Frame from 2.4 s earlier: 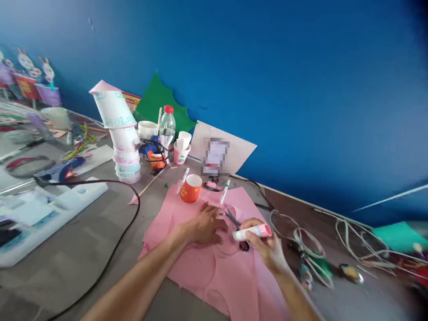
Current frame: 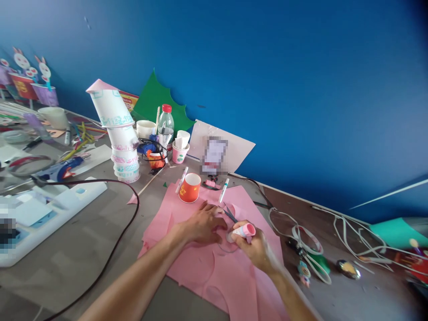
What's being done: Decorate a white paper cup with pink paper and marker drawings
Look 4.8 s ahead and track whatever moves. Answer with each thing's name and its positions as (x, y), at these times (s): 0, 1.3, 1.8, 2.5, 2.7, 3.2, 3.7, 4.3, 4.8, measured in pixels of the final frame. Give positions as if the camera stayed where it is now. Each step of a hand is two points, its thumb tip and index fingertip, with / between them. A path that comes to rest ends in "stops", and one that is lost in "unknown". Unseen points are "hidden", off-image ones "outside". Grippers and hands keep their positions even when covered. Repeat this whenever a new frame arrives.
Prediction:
pink and white glue stick: (242, 232) hidden (260, 182) (255, 182) stops
pink paper circle: (225, 241) (226, 233) (225, 221) (221, 212) (223, 212) (235, 220) (234, 208) (235, 213) (234, 218)
left hand: (221, 241)/(226, 231) (214, 231)/(222, 227) (214, 222)/(225, 213) (215, 215)/(217, 197) (219, 215)/(219, 196) (235, 224)/(230, 205) (237, 220)/(229, 220) (237, 219)/(232, 219) (238, 221)/(231, 223)

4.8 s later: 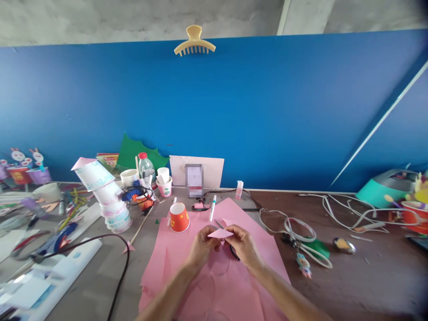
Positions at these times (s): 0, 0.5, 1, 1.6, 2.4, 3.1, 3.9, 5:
pink paper circle: (220, 234) (218, 238) (224, 249) (226, 242) (227, 236) (222, 237) (223, 239) (224, 231)
left hand: (224, 236)/(220, 239) (204, 235)/(212, 237) (206, 239)/(218, 242) (213, 227)/(214, 231) (220, 232)/(216, 239) (218, 233)/(216, 240) (223, 239)/(217, 244) (218, 240)/(220, 232)

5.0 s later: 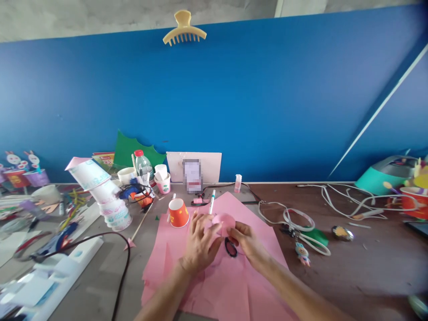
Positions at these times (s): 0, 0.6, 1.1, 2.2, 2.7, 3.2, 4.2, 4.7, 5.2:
pink paper circle: (223, 225) (222, 225) (222, 229) (225, 229) (224, 231) (221, 238) (222, 228) stops
left hand: (217, 234)/(219, 226) (223, 228)/(223, 231) (225, 230)/(229, 232) (231, 233)/(234, 235) (214, 231)/(220, 233) (208, 230)/(217, 232) (220, 232)/(217, 238) (219, 234)/(217, 242) (220, 234)/(219, 245)
right hand: (225, 226)/(233, 238) (225, 226)/(231, 238) (225, 229)/(224, 236) (229, 226)/(228, 227) (229, 229)/(230, 222) (232, 222)/(224, 223) (229, 228)/(228, 232) (231, 234)/(232, 238) (230, 231)/(234, 238)

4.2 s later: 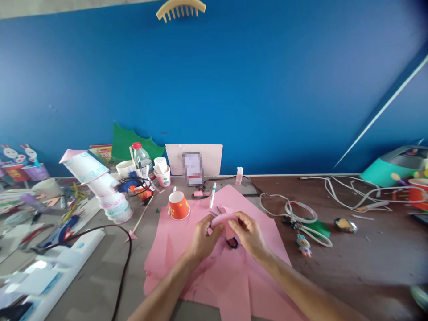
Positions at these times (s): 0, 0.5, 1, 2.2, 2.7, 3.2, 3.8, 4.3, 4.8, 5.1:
pink paper circle: (223, 220) (225, 221) (226, 222) (225, 221) (220, 222) (223, 233) (221, 231) (214, 216) (218, 219) (221, 218)
left hand: (220, 224)/(217, 230) (219, 226)/(218, 234) (220, 226)/(219, 237) (222, 218)/(222, 230) (217, 226)/(221, 217) (218, 228)/(224, 229) (220, 228)/(222, 226) (219, 217)/(219, 229) (226, 221)/(224, 230) (224, 218)/(224, 225)

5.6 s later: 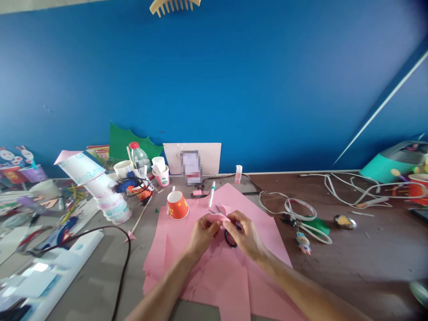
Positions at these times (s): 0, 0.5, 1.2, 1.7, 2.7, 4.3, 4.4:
right hand: (226, 221)/(226, 227) (234, 219)/(231, 224) (236, 218)/(229, 211) (225, 220)/(227, 225) (238, 210)/(238, 204) (236, 181)/(239, 177) unknown

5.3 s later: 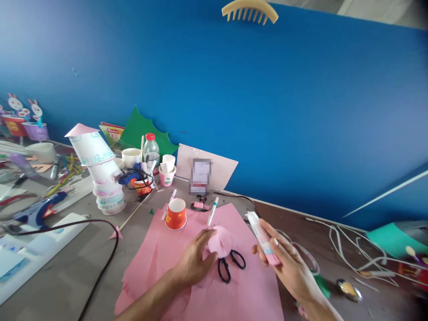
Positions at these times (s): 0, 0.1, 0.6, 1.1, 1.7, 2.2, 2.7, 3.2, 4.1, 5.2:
pink and white glue stick: (263, 239) (267, 240) (254, 252) (261, 255) (241, 277) (237, 282) (221, 295) (217, 298) (223, 293) (221, 308)
pink paper circle: (220, 242) (222, 241) (224, 265) (216, 287) (214, 290) (210, 294) stops
left hand: (211, 253)/(219, 233) (210, 256)/(219, 231) (213, 261)/(226, 265) (217, 280)/(227, 255) (213, 309)/(223, 277) (207, 318)/(214, 287) outside/(218, 282) outside/(219, 280) outside/(219, 282) (208, 316)/(217, 286)
right hand: (272, 237)/(259, 220) (280, 239)/(263, 222) (261, 259)/(252, 249) (266, 247)/(262, 254) (246, 275)/(238, 271) (241, 284)/(233, 276) (225, 312)/(218, 286) (221, 311)/(212, 290) (227, 306)/(220, 286) (222, 317)/(213, 305)

